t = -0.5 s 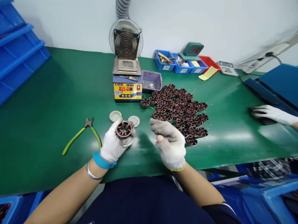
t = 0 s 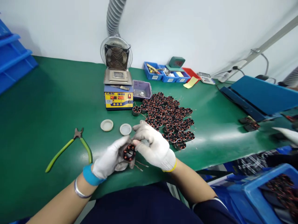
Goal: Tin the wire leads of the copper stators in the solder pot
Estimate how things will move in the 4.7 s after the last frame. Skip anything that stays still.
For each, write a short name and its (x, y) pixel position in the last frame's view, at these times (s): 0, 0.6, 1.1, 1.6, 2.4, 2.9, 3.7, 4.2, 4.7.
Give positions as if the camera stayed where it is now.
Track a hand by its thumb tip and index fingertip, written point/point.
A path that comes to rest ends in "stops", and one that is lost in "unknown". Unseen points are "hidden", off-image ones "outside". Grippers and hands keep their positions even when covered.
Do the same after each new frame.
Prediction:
copper-wound stator: (129, 152) (130, 144) (137, 153) (141, 148) (144, 141) (141, 137) (134, 121) (131, 92) (120, 58)
left hand: (131, 137)/(134, 147) (128, 142)/(135, 135) (128, 138)/(138, 144) (126, 136)/(124, 135) (121, 132)/(119, 127) (112, 126)/(113, 125) (88, 117)/(96, 120) (96, 122)/(103, 122) (101, 122)/(109, 121)
right hand: (135, 141)/(135, 144) (145, 146)/(141, 149) (137, 157)/(133, 142) (143, 151)/(138, 142) (145, 147)/(140, 133) (140, 142)/(136, 127) (132, 124)/(128, 119) (130, 96)/(127, 94) (124, 68)/(120, 64)

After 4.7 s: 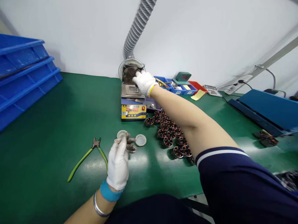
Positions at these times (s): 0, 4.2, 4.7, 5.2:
copper-wound stator: (176, 152) (152, 161) (147, 157) (152, 162)
left hand: (125, 135)/(129, 133) (155, 144)/(161, 159) (146, 139)/(153, 154) (147, 142)/(149, 143)
right hand: (139, 84)/(135, 80) (171, 175)/(170, 171) (162, 163)/(159, 160) (161, 156)/(158, 160)

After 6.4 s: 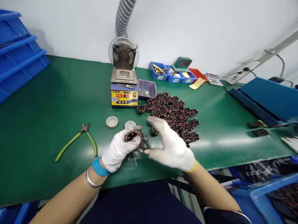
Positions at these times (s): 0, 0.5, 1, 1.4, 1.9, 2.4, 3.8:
copper-wound stator: (134, 139) (148, 138) (145, 137) (145, 138) (148, 125) (138, 123) hidden
left hand: (147, 138)/(143, 131) (143, 146)/(140, 152) (140, 135)/(138, 140) (139, 136)/(136, 136) (99, 116)/(104, 126) (96, 114)/(104, 122) (113, 121)/(119, 126)
right hand: (145, 142)/(145, 123) (148, 140)/(145, 130) (144, 138)/(142, 130) (144, 139)/(143, 131) (148, 129)/(148, 118) (140, 125)/(138, 119) unknown

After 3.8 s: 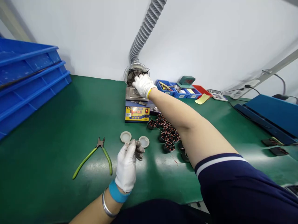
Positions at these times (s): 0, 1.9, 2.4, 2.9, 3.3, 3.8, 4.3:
copper-wound stator: (169, 147) hidden hidden (171, 173) (157, 181) (153, 192) (159, 201)

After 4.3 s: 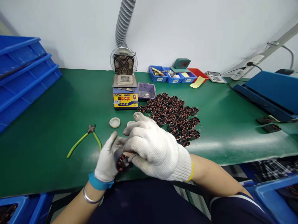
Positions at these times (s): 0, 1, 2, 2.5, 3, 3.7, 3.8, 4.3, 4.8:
copper-wound stator: (122, 161) (138, 147) (143, 139) (139, 134) (140, 135) (143, 134) (139, 136) (143, 125) (142, 123)
left hand: (114, 132)/(129, 138) (131, 146)/(129, 130) (136, 134)/(131, 141) (132, 132)/(128, 136) (129, 132)/(124, 136) (114, 122)/(114, 124) (126, 129)/(124, 128) (110, 117)/(109, 123) (109, 116)/(108, 122)
right hand: (126, 152)/(127, 151) (138, 153)/(134, 137) (145, 145)/(140, 130) (140, 139)/(139, 126) (140, 141)/(139, 127) (140, 140)/(141, 127) (139, 142)/(138, 128) (143, 131)/(141, 120) (140, 129)/(140, 119)

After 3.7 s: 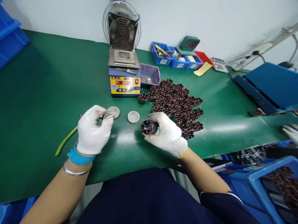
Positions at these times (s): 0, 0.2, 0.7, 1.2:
copper-wound stator: (149, 128) (145, 130) (148, 116) (146, 114)
left hand: (116, 115)/(115, 116) (131, 123)/(127, 121) (110, 108)/(109, 116) (108, 106)/(108, 114)
right hand: (145, 134)/(147, 119) (144, 136)/(143, 121) (147, 124)/(144, 110) (144, 121)/(143, 110)

